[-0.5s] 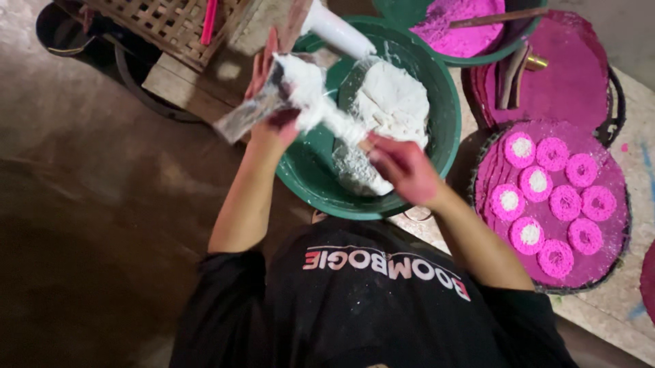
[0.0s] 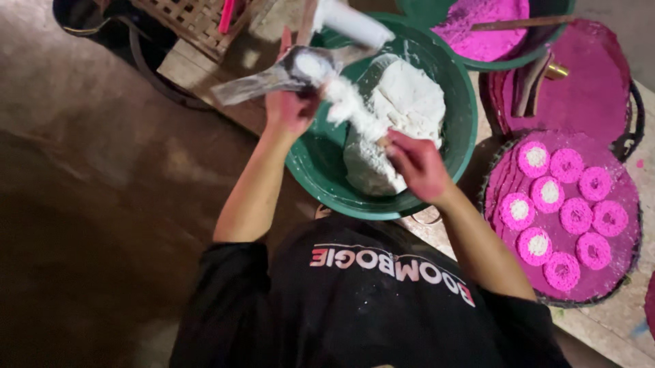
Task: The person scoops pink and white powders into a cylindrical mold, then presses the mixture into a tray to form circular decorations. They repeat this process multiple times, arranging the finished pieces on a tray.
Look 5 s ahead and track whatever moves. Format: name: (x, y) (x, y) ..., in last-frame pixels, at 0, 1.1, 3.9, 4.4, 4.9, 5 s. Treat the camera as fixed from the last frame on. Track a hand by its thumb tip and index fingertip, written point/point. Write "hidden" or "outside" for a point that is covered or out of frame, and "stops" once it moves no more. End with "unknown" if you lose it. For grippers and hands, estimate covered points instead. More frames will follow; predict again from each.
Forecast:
metal press mold with brass cylinder: (299, 74) (383, 211) (654, 284) (644, 265) outside outside
wooden T-handled plunger: (330, 14) (464, 255) outside outside outside outside
wooden-handled spatula: (377, 133) (401, 198) stops
left hand: (336, 80)/(322, 43) (382, 231)/(394, 209) unknown
right hand: (386, 146)/(380, 130) (441, 266)/(490, 246) outside outside outside outside

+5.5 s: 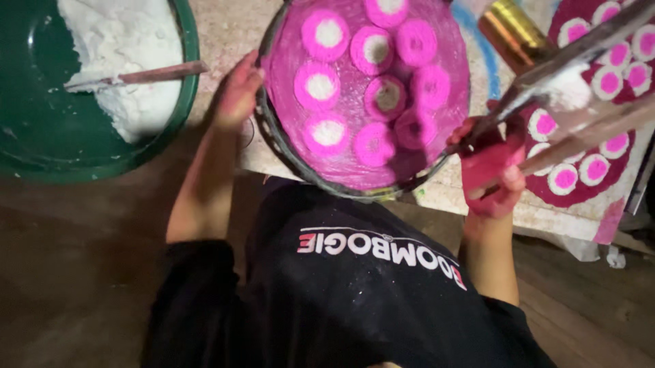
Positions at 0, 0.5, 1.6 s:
metal press mold with brass cylinder: (542, 70) (369, 105) (334, 104)
wooden T-handled plunger: (604, 121) (425, 97) (377, 101)
left hand: (266, 76)/(258, 49) (287, 15)/(324, 12) (276, 6)/(308, 29)
right hand: (506, 171)/(495, 109) (448, 151)/(401, 137) (408, 133)/(388, 129)

